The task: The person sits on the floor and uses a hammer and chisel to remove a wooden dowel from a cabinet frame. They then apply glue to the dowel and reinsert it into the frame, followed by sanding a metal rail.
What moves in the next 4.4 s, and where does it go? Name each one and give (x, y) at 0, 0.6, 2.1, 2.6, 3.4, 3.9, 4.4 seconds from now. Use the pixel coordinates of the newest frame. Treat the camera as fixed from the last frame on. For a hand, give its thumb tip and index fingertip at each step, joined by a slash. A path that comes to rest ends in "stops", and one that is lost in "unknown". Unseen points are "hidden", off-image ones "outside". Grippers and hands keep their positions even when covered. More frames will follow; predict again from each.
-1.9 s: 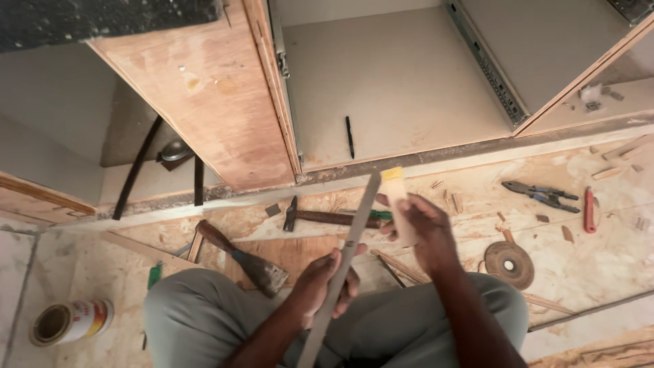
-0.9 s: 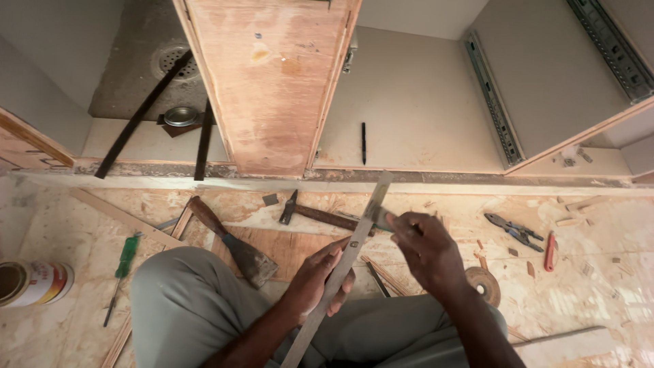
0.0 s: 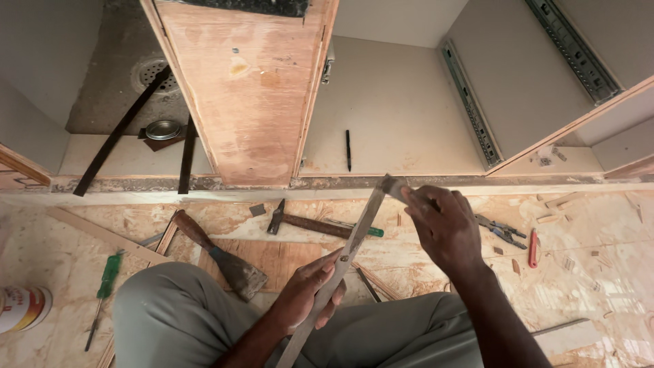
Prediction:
short laminate glue spreader: (414, 198) (403, 222) (416, 207) (411, 218) (423, 200) (432, 225) (447, 232)
right hand: (408, 209)/(404, 189) (399, 233)/(395, 218) (414, 224)/(409, 200) (412, 226)/(410, 218) (421, 210)/(419, 196) (446, 229)/(431, 216) (453, 240)/(455, 230)

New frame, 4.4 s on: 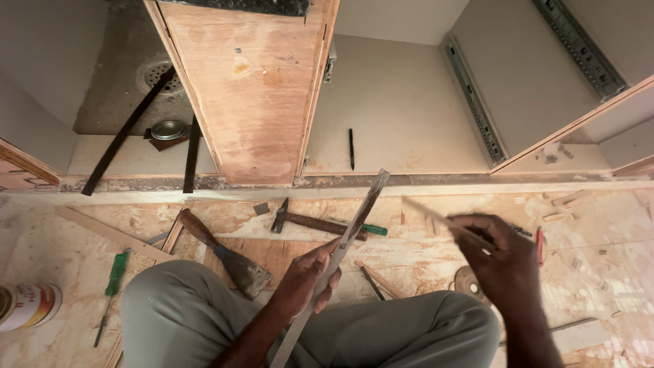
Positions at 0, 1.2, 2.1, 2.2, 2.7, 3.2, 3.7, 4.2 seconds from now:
short laminate glue spreader: (448, 224) (421, 219) (433, 183) (438, 182) (383, 252) (403, 244) (423, 201) (447, 202)
left hand: (323, 251)/(341, 241) (327, 255)/(341, 242) (327, 256)/(342, 242) (326, 254)/(341, 241) (310, 245)/(339, 241) (314, 244)/(338, 244) (318, 250)/(342, 249) (322, 253)/(344, 251)
right hand: (453, 232)/(456, 221) (427, 233)/(424, 220) (443, 197)/(442, 183) (453, 198)/(452, 182) (390, 270)/(387, 256) (421, 267)/(412, 257) (432, 212)/(425, 204) (458, 212)/(456, 201)

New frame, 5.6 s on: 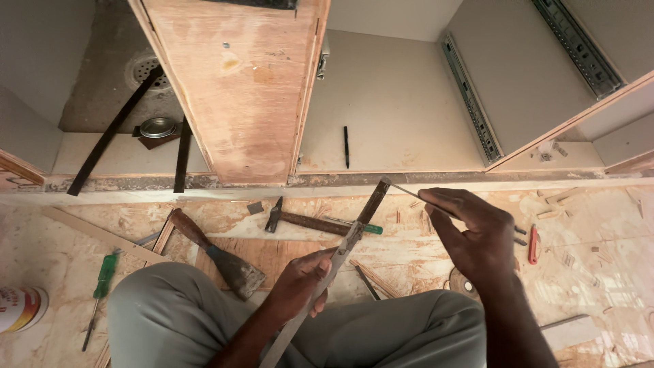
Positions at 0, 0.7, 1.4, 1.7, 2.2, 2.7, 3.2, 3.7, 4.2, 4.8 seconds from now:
long grey laminate strip: (328, 273) (321, 279) (324, 263) (349, 266) (344, 246) (344, 252) (341, 257) (342, 257) (344, 261) (338, 261)
short laminate glue spreader: (425, 200) (392, 248) (420, 251) (456, 250) (472, 237) (414, 162) (379, 150) (365, 171) (367, 165) (374, 219)
left hand: (327, 259)/(340, 253) (321, 248)/(340, 250) (332, 202)/(350, 217) (364, 249)/(364, 241) (348, 254)/(356, 246) (352, 257)/(355, 251) (334, 322)/(340, 310) (336, 311)/(343, 301) (337, 314)/(345, 299) (333, 308)/(342, 296)
right hand: (429, 205)/(428, 190) (396, 260)/(391, 244) (434, 269)/(433, 257) (475, 258)/(468, 256) (479, 247)/(483, 241) (418, 164)/(418, 162) (381, 150)/(380, 142) (363, 172)/(361, 168) (366, 165)/(365, 160) (375, 222)/(372, 213)

